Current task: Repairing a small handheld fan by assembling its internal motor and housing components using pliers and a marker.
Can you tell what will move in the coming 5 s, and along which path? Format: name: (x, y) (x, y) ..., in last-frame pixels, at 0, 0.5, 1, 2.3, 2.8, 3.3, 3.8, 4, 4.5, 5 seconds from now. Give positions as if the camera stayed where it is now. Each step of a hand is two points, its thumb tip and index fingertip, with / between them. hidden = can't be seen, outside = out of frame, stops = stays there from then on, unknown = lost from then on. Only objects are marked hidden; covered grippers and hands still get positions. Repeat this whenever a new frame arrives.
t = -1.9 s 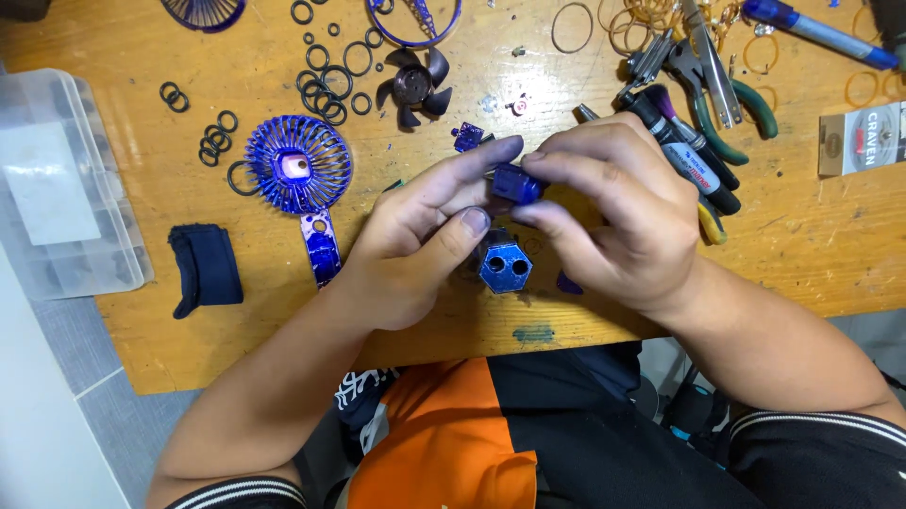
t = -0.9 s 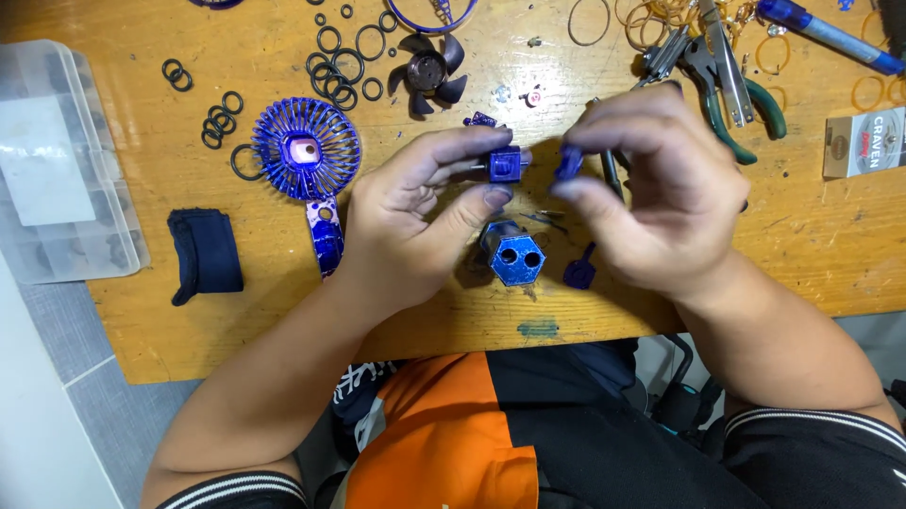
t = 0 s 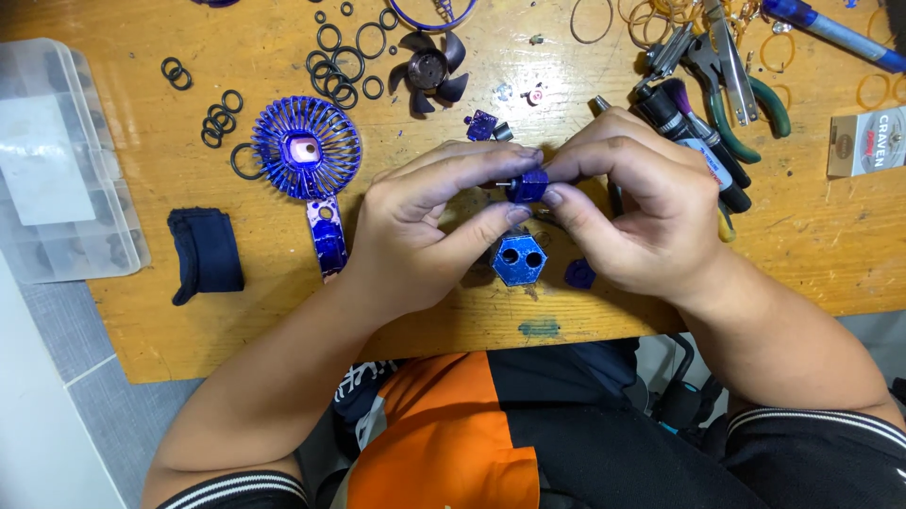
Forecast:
blue motor housing: (528, 185) (534, 200) (533, 197) (459, 213) (449, 233) hidden hidden hidden hidden hidden
motor rotor with metal shaft: hidden hidden hidden (556, 171) (541, 243) (532, 258) stops
needle-nose pliers with yellow and black handles: (623, 134) (623, 134) (623, 134) (623, 134) (623, 134) (623, 134) (623, 134) (623, 134) (653, 195) (653, 179)
left hand: (519, 207)/(528, 156) (528, 213)/(536, 180) (527, 214)/(530, 175) (473, 225)/(452, 204) (454, 247)/(436, 224) (443, 248)/(467, 215) (523, 303)/(531, 239) (526, 309)/(538, 229) (516, 278)/(545, 255) (520, 276)/(548, 254)
right hand: (545, 186)/(548, 174) (551, 195)/(554, 189) (553, 197)/(554, 194) (579, 171)/(588, 168) (567, 236)/(573, 236) (538, 255)/(565, 248) (691, 190)/(709, 155) (662, 246)/(699, 201) (654, 236)/(704, 177) (654, 218)/(700, 164)

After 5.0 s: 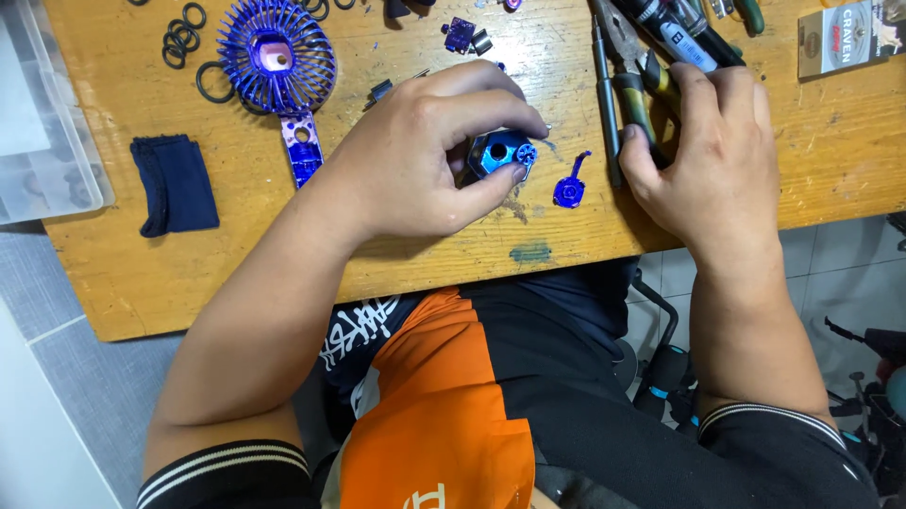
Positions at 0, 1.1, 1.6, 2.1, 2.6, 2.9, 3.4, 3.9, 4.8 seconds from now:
motor rotor with metal shaft: (525, 154) (531, 154) (528, 150) (528, 151) (528, 153) hidden hidden hidden (530, 130)
needle-nose pliers with yellow and black handles: (638, 68) (649, 67) (649, 67) (647, 80) (611, 163) (577, 160) (560, 158) (558, 161) (683, 98)
left hand: (513, 167)/(541, 136) (525, 148)/(496, 167) (505, 154)/(522, 115) (525, 166)/(541, 133) (520, 168)/(542, 140) (524, 168)/(534, 146) (515, 167)/(538, 145) (512, 169)/(543, 144) (530, 155)/(541, 109)
right hand: (639, 130)/(681, 66) (535, 164)/(544, 130) (532, 164)/(541, 127) (640, 160)/(702, 74) (621, 234)/(666, 159) (591, 232)/(638, 145) (577, 226)/(615, 145) (575, 233)/(617, 149) (685, 170)/(725, 109)

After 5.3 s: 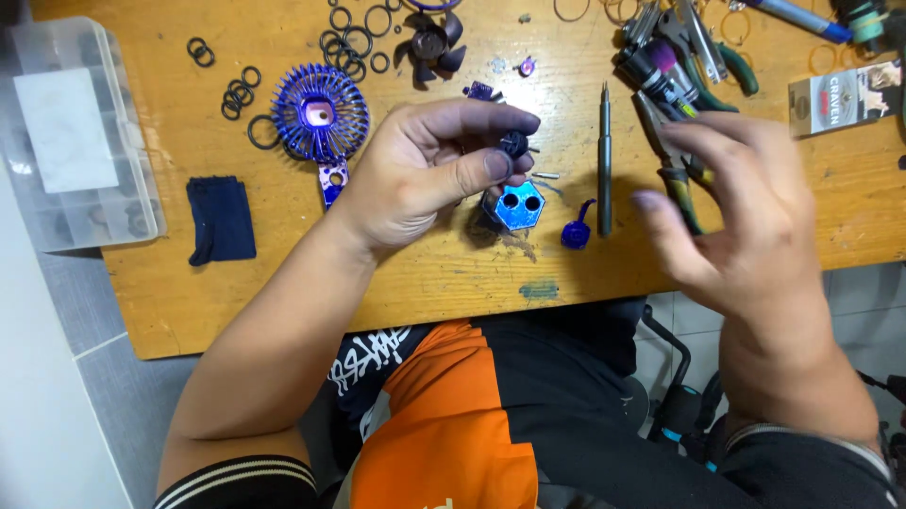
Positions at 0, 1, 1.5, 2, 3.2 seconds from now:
blue motor housing: hidden (450, 201) (505, 123) (525, 137) (533, 147)
motor rotor with metal shaft: (514, 143) (556, 118) (558, 127) (545, 141) (556, 148)
left hand: (509, 169)/(527, 122) (457, 231)/(444, 183) (512, 145)/(504, 97) (525, 156)/(525, 111) (535, 166)/(534, 120)
right hand: (642, 191)/(675, 133) (587, 114)/(591, 111) (592, 124)/(593, 118) (564, 137)/(570, 133) (566, 144)/(565, 139)

